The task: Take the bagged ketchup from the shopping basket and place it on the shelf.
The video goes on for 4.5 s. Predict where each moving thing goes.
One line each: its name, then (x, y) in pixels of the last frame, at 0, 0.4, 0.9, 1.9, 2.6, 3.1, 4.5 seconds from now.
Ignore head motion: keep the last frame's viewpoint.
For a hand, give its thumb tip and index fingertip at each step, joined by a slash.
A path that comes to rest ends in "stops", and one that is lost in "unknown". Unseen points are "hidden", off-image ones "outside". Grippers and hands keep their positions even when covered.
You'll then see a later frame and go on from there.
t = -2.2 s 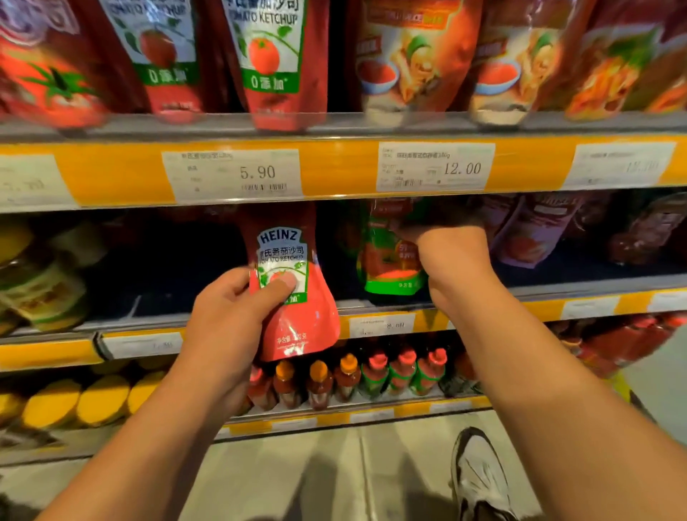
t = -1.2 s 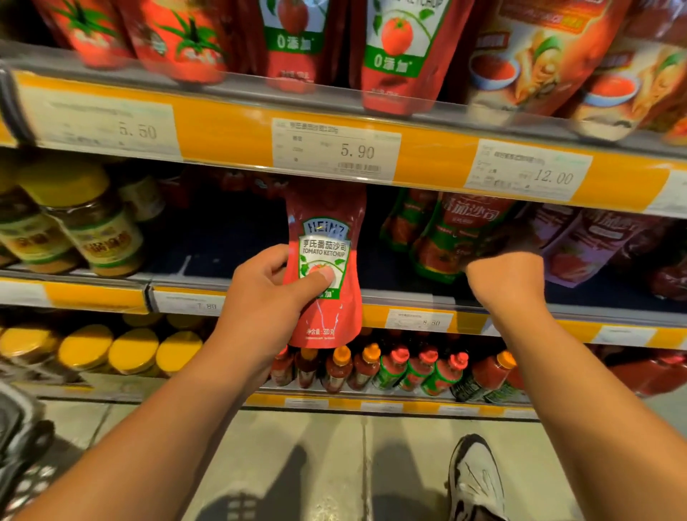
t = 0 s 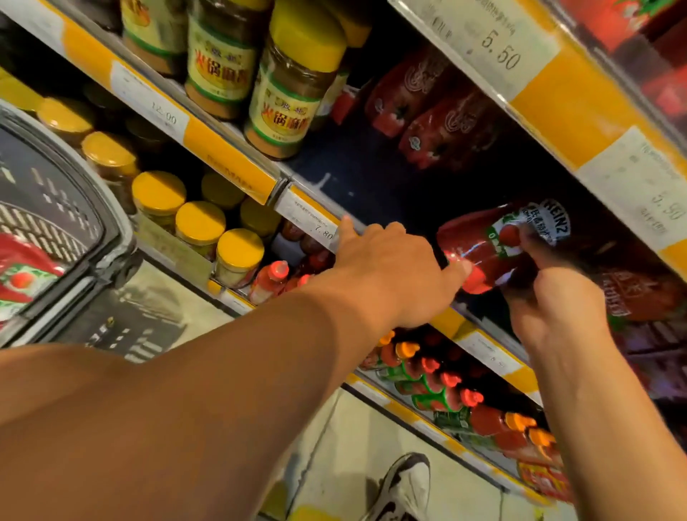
red Heinz ketchup pouch: (517, 238) (512, 207) (506, 164) (497, 178) stops
left hand: (466, 264)/(411, 277) (458, 261)/(409, 267) (459, 265)/(415, 261) (433, 280)/(420, 262) outside outside outside
right hand: (514, 221)/(523, 222) (498, 196)/(517, 197) (483, 174)/(497, 154) (452, 257)/(482, 223) outside outside outside

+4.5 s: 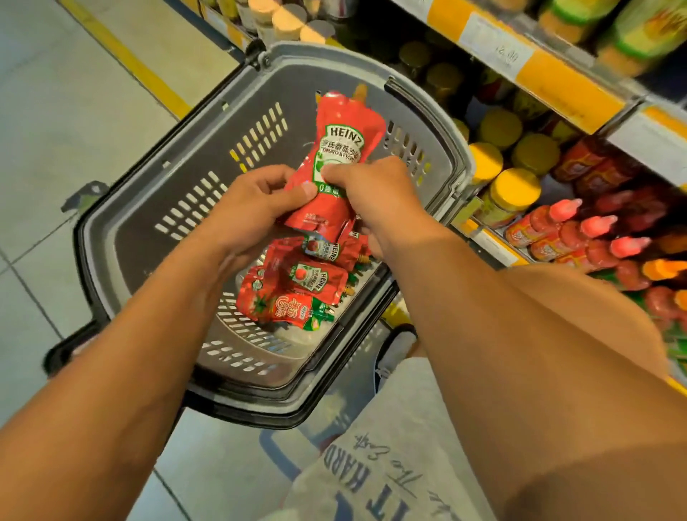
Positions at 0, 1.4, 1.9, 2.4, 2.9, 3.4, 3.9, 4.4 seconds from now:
red Heinz ketchup pouch: (335, 163) (368, 139) (467, 105) outside outside outside outside outside
red Heinz ketchup pouch: (306, 277) (306, 287) (285, 187) outside outside outside outside outside
left hand: (318, 192)/(314, 195) (294, 292)/(292, 279) (283, 189)/(285, 188) outside outside outside outside outside
right hand: (307, 173)/(329, 170) (352, 152)/(365, 146) (430, 114)/(448, 103) outside outside outside outside outside

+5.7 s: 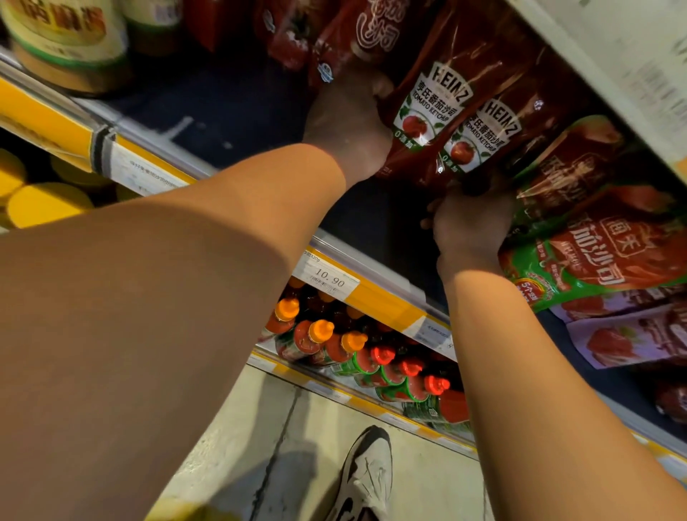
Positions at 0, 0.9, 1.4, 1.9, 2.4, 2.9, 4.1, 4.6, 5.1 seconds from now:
red Heinz ketchup pouch: (481, 134) (478, 149) stops
left hand: (382, 124)/(396, 100) (360, 126)/(357, 96) outside unknown
right hand: (458, 183)/(476, 164) (422, 225)/(454, 189) (184, 442)/(243, 285) unknown

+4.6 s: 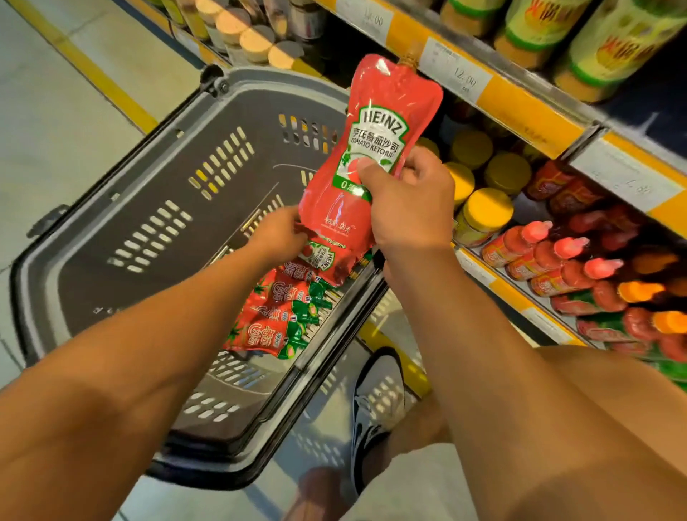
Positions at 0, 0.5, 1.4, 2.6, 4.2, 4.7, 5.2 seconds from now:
red Heinz ketchup pouch: (365, 159) (383, 157) (358, 140) outside outside outside outside
red Heinz ketchup pouch: (320, 256) (319, 264) (263, 241) outside outside outside outside
left hand: (301, 231)/(300, 236) (311, 259)/(307, 243) (267, 247)/(242, 244) outside outside outside outside
right hand: (358, 166)/(369, 157) (376, 162)/(388, 161) (351, 156)/(361, 131) outside outside unknown

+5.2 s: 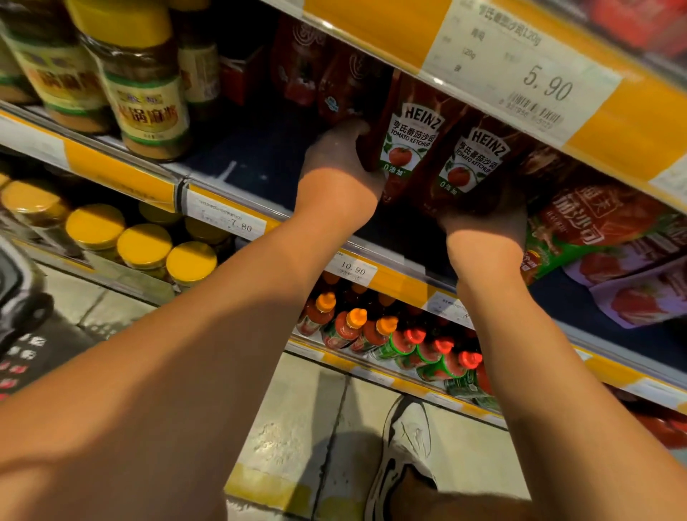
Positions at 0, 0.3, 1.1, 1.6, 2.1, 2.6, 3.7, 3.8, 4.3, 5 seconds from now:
red Heinz ketchup pouch: (11, 347) (11, 347) (11, 347) (11, 347) outside outside outside outside outside (82, 306)
left hand: (384, 163)/(372, 129) (358, 160)/(337, 121) outside outside (14, 354)/(24, 328) outside outside outside outside unknown
right hand: (470, 237)/(471, 231) (444, 234)/(471, 222) outside outside outside outside outside outside outside (70, 286)/(95, 265)

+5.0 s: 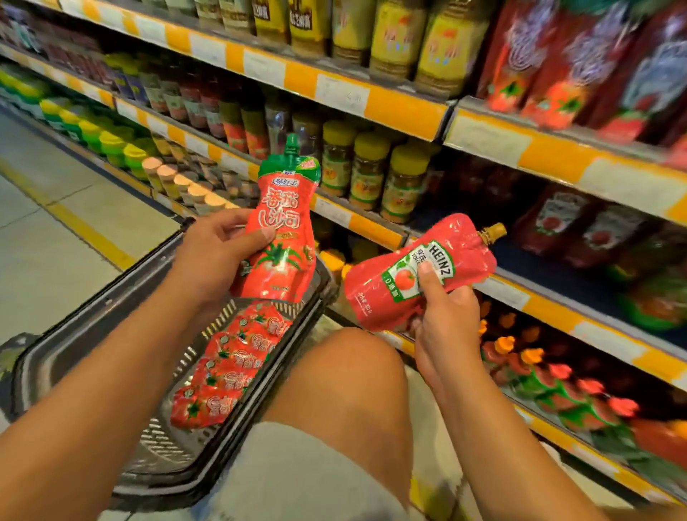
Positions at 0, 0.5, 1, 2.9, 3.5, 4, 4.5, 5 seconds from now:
red Heinz ketchup pouch: (421, 272) (549, 292) (588, 265) (594, 236) (593, 237) (593, 237) hidden hidden
red tomato sauce pouch with green cap: (280, 234) (467, 255) (504, 236) hidden (512, 179) (493, 188) hidden hidden
left hand: (273, 236)/(273, 223) (467, 246)/(453, 250) (494, 229)/(488, 225) unknown
right hand: (420, 263)/(421, 259) (547, 269)/(544, 273) (585, 251)/(591, 249) (586, 273)/(598, 264) (580, 269)/(604, 267) (532, 281)/(541, 264) (269, 267)/(276, 231) (233, 334)/(228, 337)

